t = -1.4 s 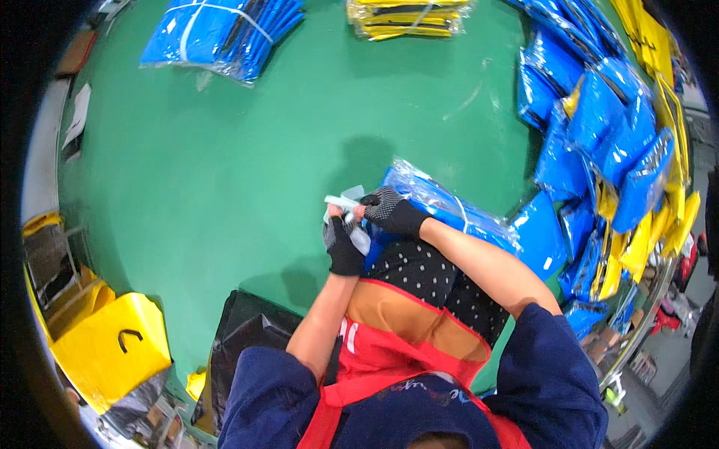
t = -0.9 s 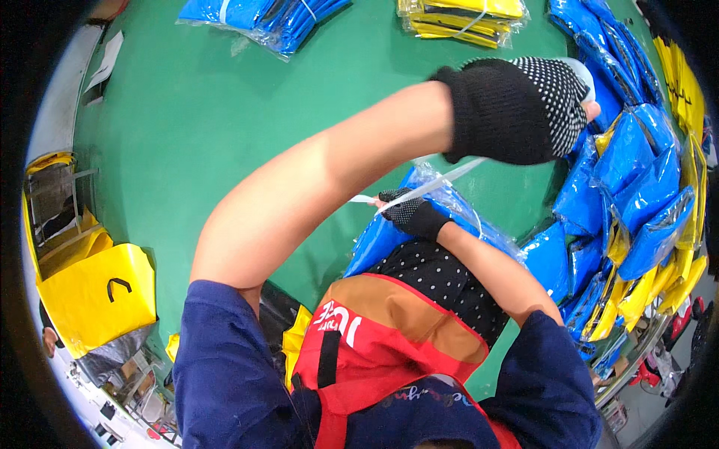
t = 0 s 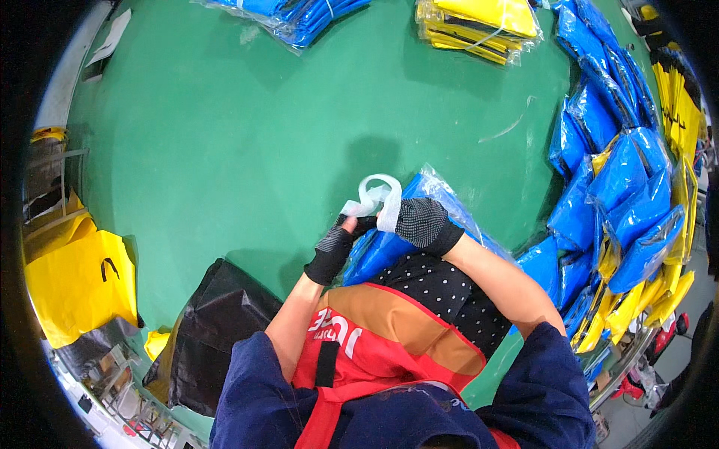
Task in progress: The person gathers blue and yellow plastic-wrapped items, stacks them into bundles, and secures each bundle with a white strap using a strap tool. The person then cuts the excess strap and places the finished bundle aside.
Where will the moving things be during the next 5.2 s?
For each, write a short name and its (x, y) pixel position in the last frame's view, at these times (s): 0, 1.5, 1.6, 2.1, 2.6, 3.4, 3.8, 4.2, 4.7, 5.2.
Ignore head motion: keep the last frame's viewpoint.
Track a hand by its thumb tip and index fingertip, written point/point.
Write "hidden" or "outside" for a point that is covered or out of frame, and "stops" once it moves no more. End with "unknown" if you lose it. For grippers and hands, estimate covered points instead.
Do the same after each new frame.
white tying strap: (380, 196) (389, 213) (375, 199) (384, 170) (371, 182) (397, 185) (398, 189) (373, 197) (382, 190) (393, 193)
left hand: (354, 212)/(377, 212) (373, 232)/(367, 241) (367, 236)/(360, 245) (378, 210)/(385, 217) (377, 209)/(383, 215) (379, 234)/(372, 231) (377, 222)/(382, 233) (383, 227)/(392, 223) (372, 213)/(386, 226) (377, 197)/(372, 220)
right hand: (386, 221)/(383, 218) (351, 182)/(355, 168) (339, 161)/(347, 169) (370, 197)/(389, 197) (405, 225)/(407, 226) (395, 235)/(394, 237) (395, 243)/(395, 241) (395, 239)/(391, 229) (420, 214)/(410, 216) (429, 218)/(429, 239)

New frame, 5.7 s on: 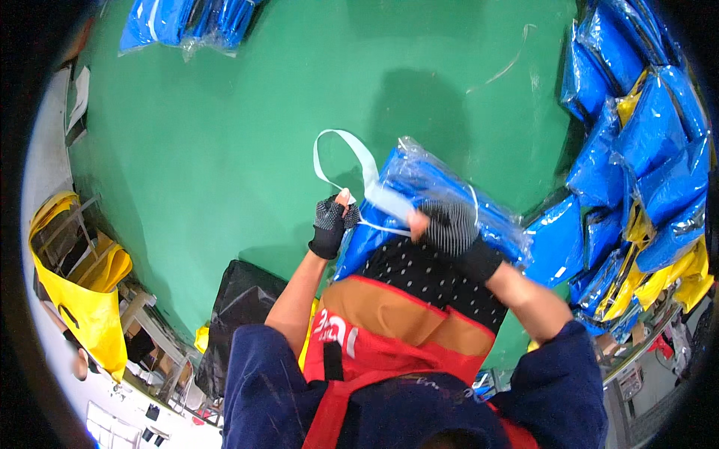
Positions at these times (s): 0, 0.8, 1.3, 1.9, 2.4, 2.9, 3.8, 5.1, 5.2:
white tying strap: (371, 180) (334, 177) (358, 183) (384, 198) (376, 209) (369, 208) (356, 212) (350, 180) (350, 180)
left hand: (344, 195)/(345, 215) (344, 198)/(356, 219) (350, 188)/(361, 199) (377, 224)/(376, 217) (372, 217)/(375, 205) (356, 219)/(357, 201) (313, 191)/(315, 207) (326, 216)/(321, 194) (316, 212)/(309, 190)
right hand: (399, 221)/(407, 233) (356, 214)/(363, 214) (364, 220)/(376, 222) (373, 229)/(375, 227) (378, 212)/(373, 208) (380, 215)/(375, 210) (359, 236)/(376, 237) (509, 288)/(514, 291) (506, 288)/(511, 291)

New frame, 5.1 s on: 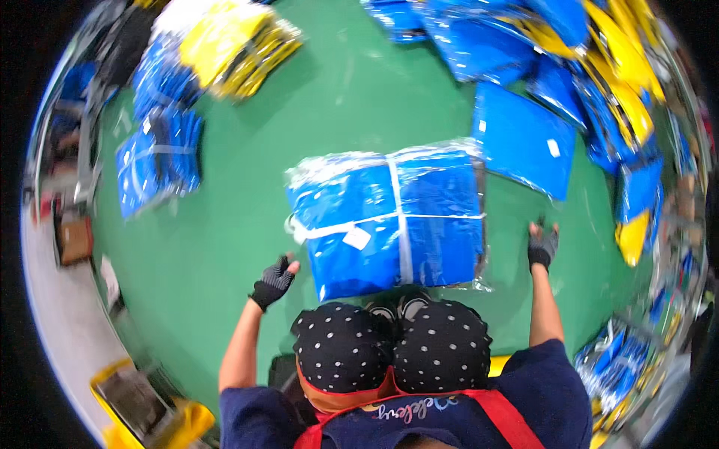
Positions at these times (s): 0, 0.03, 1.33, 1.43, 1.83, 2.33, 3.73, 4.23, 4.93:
tied bundle of blue wrapped bags: (391, 222) (391, 222) (391, 222) (391, 222) (391, 222) (405, 210) (172, 224) stops
white tying strap: (309, 232) (309, 232) (314, 233) (315, 233) (318, 230) (323, 226) (323, 226) hidden hidden
orange-handled scissors: hidden hidden (317, 284) (316, 283) (313, 282) hidden (480, 74) (400, 63) (257, 94)
tied bundle of yellow wrapped bags: (238, 47) (238, 47) (238, 47) (238, 47) (238, 47) (238, 47) (238, 47) (238, 47) (189, 63)
left hand: (298, 267)/(292, 256) (293, 271)/(285, 260) (287, 275)/(299, 276) (285, 272)/(297, 275) (287, 273)/(298, 278) (320, 298)/(311, 281) (269, 243)/(257, 238) (269, 9)/(261, 8) (251, 79)/(253, 74)
right hand: (537, 224)/(547, 222) (537, 227)/(546, 226) (307, 273)/(316, 293) (304, 272)/(313, 291) (301, 270)/(312, 288) (483, 191)/(485, 190) (482, 54)/(469, 71) (391, 49)/(384, 65) (253, 84)/(254, 96)

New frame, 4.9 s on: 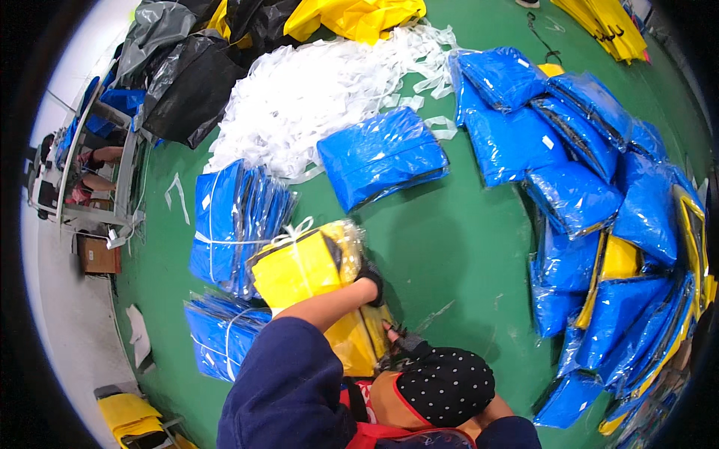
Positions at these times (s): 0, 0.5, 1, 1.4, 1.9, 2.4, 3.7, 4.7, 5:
orange-handled scissors: (395, 337) (486, 314) (502, 279) (503, 327) (509, 320) (517, 308) (544, 422) (562, 387) (544, 357)
tied bundle of yellow wrapped bags: (320, 290) (299, 304) stops
untied stack of blue wrapped bags: (382, 157) (388, 156) (445, 255) (460, 269) hidden hidden hidden hidden hidden
long white strap: hidden hidden hidden hidden (299, 186) (409, 281) (472, 424) (493, 366) (477, 372)
small tangle of white strap: hidden hidden (364, 144) (363, 143) (421, 179) stops
left hand: (384, 299)/(381, 279) (360, 138)/(338, 124) (383, 181)/(374, 174) (375, 159)/(364, 148) (344, 183)/(321, 191) (526, 370)/(528, 370) (543, 427)/(541, 423) (348, 308)/(349, 294) (413, 322)/(423, 307)
right hand: (395, 327)/(386, 326) (485, 303)/(477, 302) (492, 278)/(501, 273) (493, 326)/(498, 328) (461, 343)/(456, 340) (528, 303)/(510, 304) (527, 441)/(535, 415) (552, 387)/(551, 384) (544, 390)/(545, 387)

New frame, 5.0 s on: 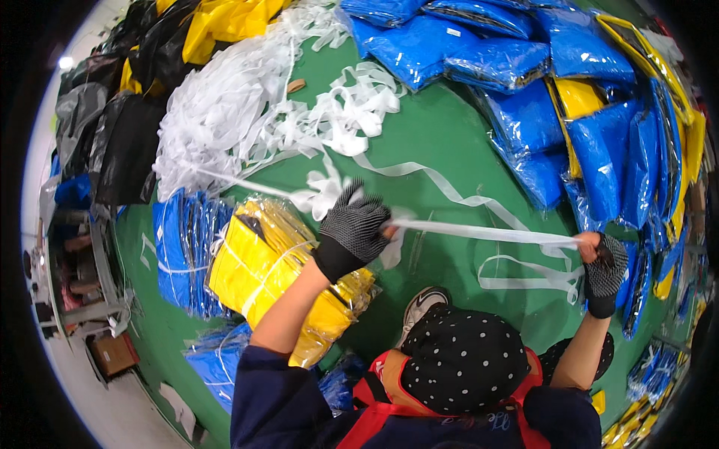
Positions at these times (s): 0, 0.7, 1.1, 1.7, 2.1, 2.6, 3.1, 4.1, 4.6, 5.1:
orange-handled scissors: (555, 207) (500, 189) (435, 229) (558, 258) (485, 233) (367, 197) (436, 149) (491, 171) (461, 227) (642, 252)
long white strap: (477, 232) (424, 212) (407, 198) (439, 240) (433, 282) (355, 260) (385, 198) (403, 172) (404, 207) (447, 201)
left hand: (391, 229)/(393, 208) (380, 229)/(380, 240) (386, 235)/(383, 239) (366, 240)/(362, 238) (334, 252)/(336, 240) (326, 255)/(316, 242) (376, 221)/(373, 178) (315, 182)/(323, 160) (395, 226)/(396, 188) (338, 183)/(342, 181)
right hand: (578, 243)/(577, 240) (493, 193)/(503, 190) (416, 231)/(421, 231) (539, 266)/(542, 263) (562, 308)/(565, 308) (354, 213)/(350, 213) (424, 155)/(418, 165) (471, 176)/(470, 184) (459, 217)/(463, 210) (626, 247)/(626, 249)

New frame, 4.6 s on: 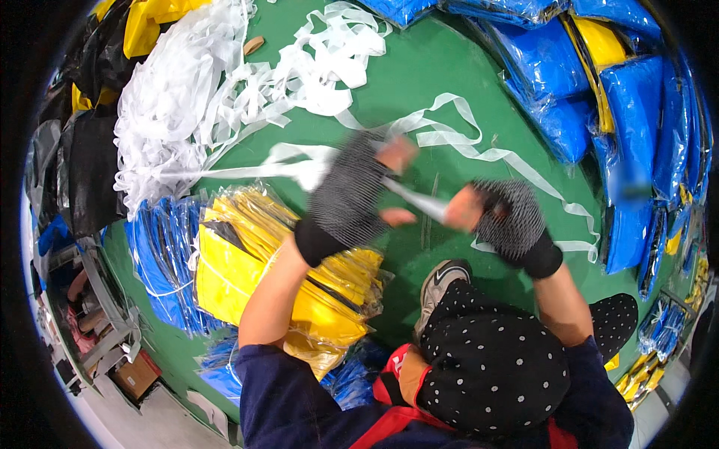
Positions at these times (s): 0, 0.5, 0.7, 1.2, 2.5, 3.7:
orange-handled scissors: (492, 209) (667, 219) (632, 215) (360, 205) (411, 230) hidden
long white strap: (418, 200) (470, 170) (486, 194) (424, 174) (491, 203) (613, 260)
small tangle of white strap: (331, 62) (331, 62) (331, 62) (331, 62) (331, 62) (403, 146)
left hand: (399, 211)/(395, 161) (313, 160)/(317, 155) (331, 189)/(333, 184) (332, 151)/(345, 165) (349, 211)/(340, 226) (399, 150)/(396, 131)
right hand: (489, 196)/(492, 184) (651, 211)/(650, 212) (648, 214)/(650, 212) (373, 200)/(368, 235) (415, 249)/(421, 244) (676, 322)/(678, 309)

